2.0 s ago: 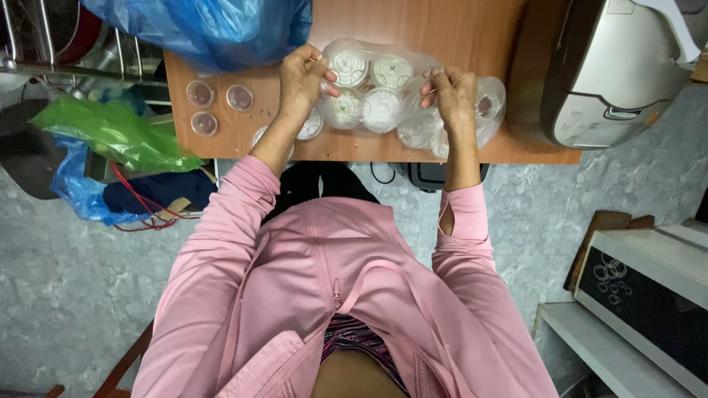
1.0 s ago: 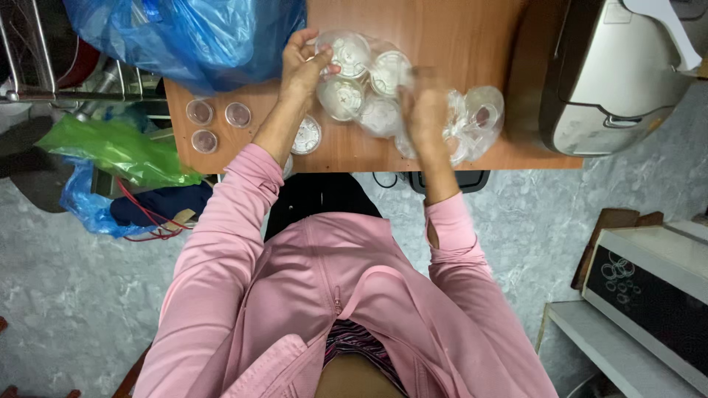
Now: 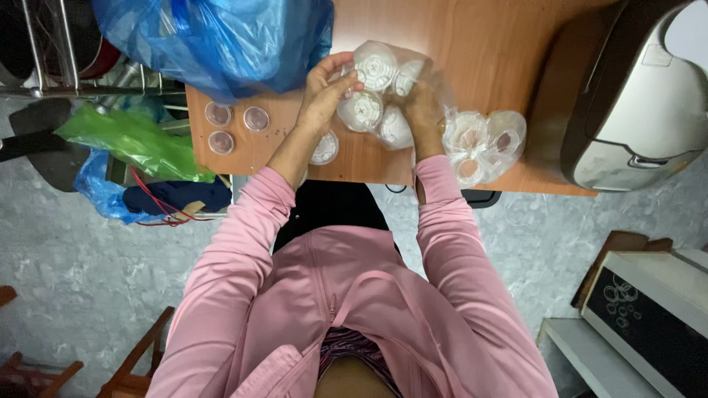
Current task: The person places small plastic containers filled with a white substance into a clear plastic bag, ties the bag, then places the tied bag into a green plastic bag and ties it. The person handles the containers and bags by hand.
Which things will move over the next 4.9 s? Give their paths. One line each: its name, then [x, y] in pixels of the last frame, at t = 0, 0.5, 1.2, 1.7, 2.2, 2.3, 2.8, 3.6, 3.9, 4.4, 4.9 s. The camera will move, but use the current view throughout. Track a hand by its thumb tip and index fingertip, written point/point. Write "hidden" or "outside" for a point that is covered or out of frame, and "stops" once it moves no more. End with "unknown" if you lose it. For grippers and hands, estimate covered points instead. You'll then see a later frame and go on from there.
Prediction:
white lidded plastic container: [322, 147] [322, 147] [322, 147] [322, 147] [320, 149] [327, 156] [386, 125] [385, 103] [354, 96] [351, 97] [341, 98]
white lidded plastic container: [295, 173] [295, 173] [295, 173] [295, 173] [295, 173] [295, 173] [295, 173] [295, 173] [295, 173] [295, 173] [283, 183]
left hand: [355, 72]/[352, 55] [354, 75]/[351, 59] [352, 82]/[347, 66] [345, 83]/[339, 67] [346, 93]/[341, 70] [356, 99]/[350, 93] [343, 88]/[333, 87] [336, 90]/[332, 80] [332, 87]/[328, 84] [337, 92]/[332, 80] [335, 100]/[334, 82]
right hand: [401, 91]/[402, 82] [394, 96]/[399, 87] [382, 101]/[387, 93] [352, 131]/[350, 128] [324, 159]/[312, 128] [332, 174]/[323, 134] [373, 144]/[417, 101] [364, 124]/[394, 67] [348, 121]/[352, 60] [351, 112]/[345, 85] [298, 199]/[282, 160]

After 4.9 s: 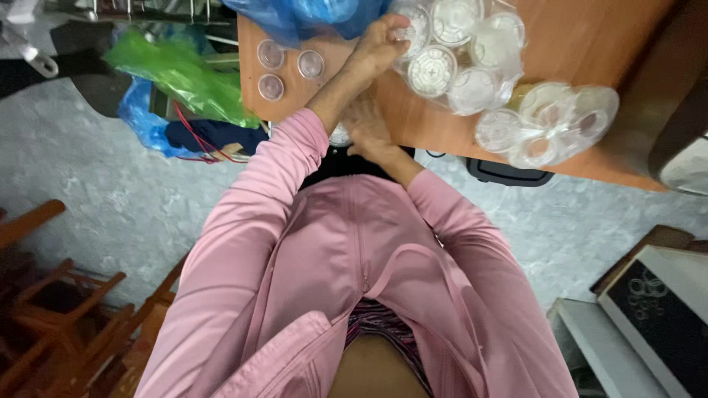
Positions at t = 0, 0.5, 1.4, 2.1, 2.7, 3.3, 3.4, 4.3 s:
clear plastic bag of containers: [459, 53] [460, 49] [471, 50] [487, 61] [479, 58] [484, 53] [481, 51] [490, 53]
white lidded plastic container: [343, 132] [383, 136] [511, 96] [541, 98] [537, 77] [533, 72] [526, 72] [531, 74]
left hand: [405, 47]/[406, 25] [392, 59]/[393, 19] [557, 84]/[550, 68] [547, 69]/[548, 61] [493, 80]/[488, 32] [496, 71]/[490, 52] [489, 72]/[484, 54] [516, 75]/[502, 61]
right hand: [348, 153]/[338, 109] [375, 161]/[384, 109] [460, 89]/[485, 60] [514, 104]/[543, 101] [536, 90]/[538, 86] [524, 95]/[529, 90] [524, 94]/[530, 90] [533, 96]/[537, 94]

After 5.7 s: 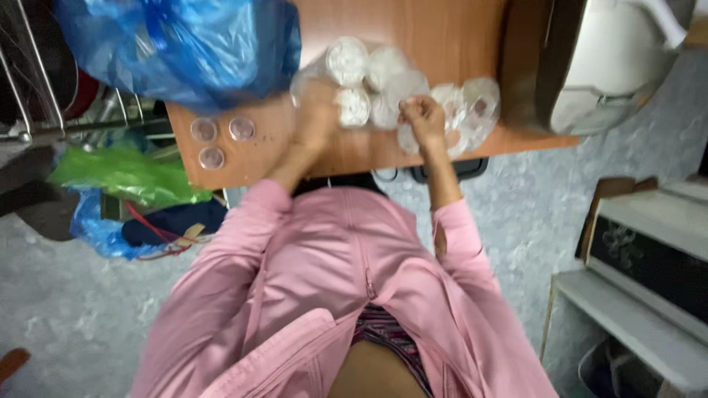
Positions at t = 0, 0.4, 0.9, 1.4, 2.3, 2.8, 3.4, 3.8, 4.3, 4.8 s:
clear plastic bag of containers: [361, 84] [355, 94] [352, 109] [353, 110] [352, 109] [353, 107] [348, 106] [346, 103] [344, 104] [356, 99]
white lidded plastic container: [305, 89] [305, 89] [313, 101] [315, 104] [315, 106] [316, 102] [308, 105] stops
white lidded plastic container: [407, 91] [407, 91] [393, 107] [396, 110] [394, 106] [394, 105] [389, 107] [394, 111] stops
left hand: [343, 113]/[338, 95] [305, 91]/[305, 97] [308, 97]/[302, 104] [304, 102]/[304, 105] [290, 97]/[294, 96] [291, 95]/[296, 97] [287, 97]/[291, 100] [284, 100]/[285, 100] [288, 111]/[278, 105] [232, 161]/[226, 157]
right hand: [401, 106]/[404, 103] [410, 94]/[404, 102] [411, 98]/[402, 105] [417, 97]/[408, 103] [420, 99]/[415, 107] [417, 102]/[416, 111] [409, 107]/[405, 115] [397, 103]/[394, 116] [390, 110]/[390, 109] [423, 130]/[431, 118]

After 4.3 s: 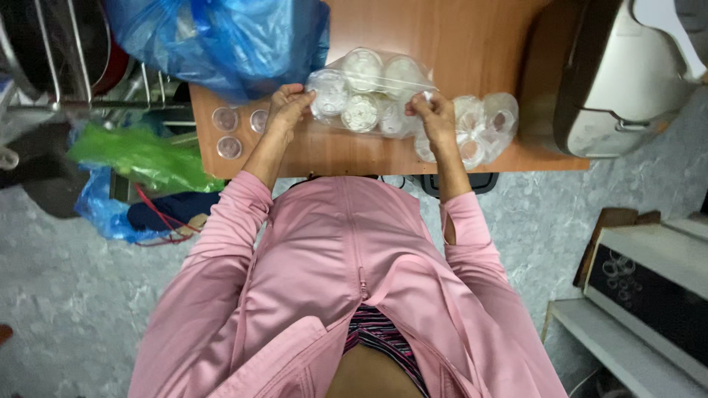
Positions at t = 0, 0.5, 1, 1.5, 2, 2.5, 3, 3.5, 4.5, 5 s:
clear plastic bag of containers: [370, 92] [384, 88] stops
small cup with reddish contents: [261, 121] [261, 121] [275, 108] [372, 99] [373, 66] stops
small cup with reddish contents: [226, 119] [226, 119] [226, 119] [226, 119] [226, 119] [226, 119] [233, 111] [325, 149] [375, 103] [370, 109]
left hand: [313, 94]/[303, 88] [251, 140]/[247, 135] [296, 123]/[289, 99] [381, 113]/[387, 94] [379, 83]/[385, 54] [358, 137]/[365, 119] [252, 125]/[229, 96] [334, 154]/[332, 134] [369, 130]/[381, 115] [261, 156]/[221, 130]
right hand: [414, 100]/[414, 99] [445, 121]/[455, 111] [461, 168]/[471, 154] [441, 169]/[452, 153] [444, 173]/[455, 158] [429, 155]/[435, 141] [424, 166]/[428, 151] [420, 173]/[426, 157] [429, 170]/[437, 154] [429, 128]/[434, 113]

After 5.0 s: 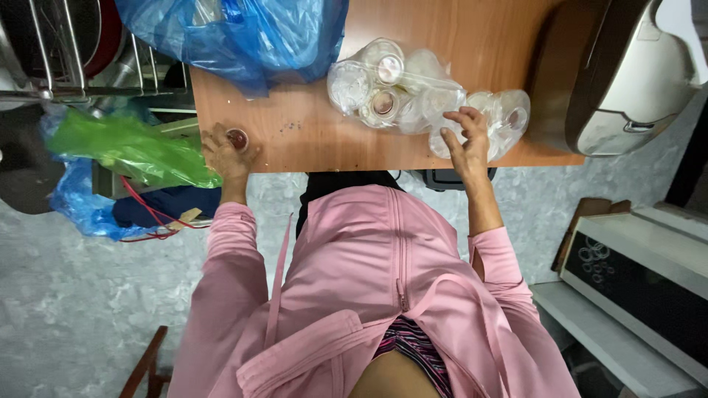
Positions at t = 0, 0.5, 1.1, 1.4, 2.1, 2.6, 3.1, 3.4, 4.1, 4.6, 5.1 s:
clear plastic bag of containers: [395, 87] [395, 87] [395, 87] [400, 82] [394, 83] [388, 88] [384, 93] [385, 93] [389, 87] [390, 90] [381, 89]
small cup with reddish contents: [236, 139] [269, 139] [410, 93] [414, 83] [408, 87] [408, 87] hidden hidden hidden hidden hidden
left hand: [259, 151]/[217, 123] [263, 128]/[260, 122] [406, 114]/[414, 79] [409, 102]/[420, 66] [356, 108]/[328, 78] [360, 97]/[363, 89] [369, 99]/[375, 93] [370, 100]/[375, 89] [363, 99]/[368, 86] [366, 101]/[365, 88] [367, 100]/[364, 99]
right hand: [443, 131]/[449, 115] [440, 123]/[445, 105] [445, 119]/[443, 108] [442, 124]/[440, 114] [437, 119]/[441, 110] [410, 113]/[412, 102] [377, 122]/[373, 114] [376, 115]/[375, 107] [381, 84]/[381, 79] [370, 96]/[376, 99] [369, 84]/[371, 94]

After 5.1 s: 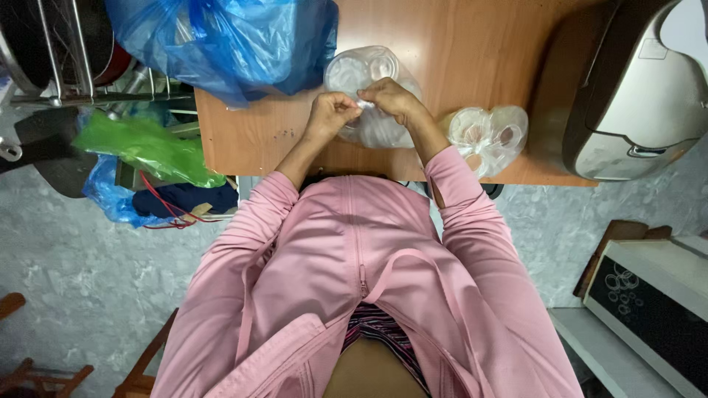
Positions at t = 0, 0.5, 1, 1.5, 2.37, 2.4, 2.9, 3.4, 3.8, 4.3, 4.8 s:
left hand: [359, 109]/[356, 107] [352, 98]/[357, 92] [352, 94]/[352, 94] [354, 92]/[353, 92] [354, 82]/[353, 82] [355, 81]/[354, 82] [358, 84]/[361, 75] stops
right hand: [360, 93]/[362, 103] [363, 93]/[358, 91] [368, 90]/[367, 85] [374, 91]/[370, 86] [379, 88]/[382, 84] [378, 87]/[381, 83] [368, 81]/[370, 77] [372, 88]/[372, 87] [390, 71]/[391, 71] [381, 80]/[381, 76] [366, 83]/[367, 80]

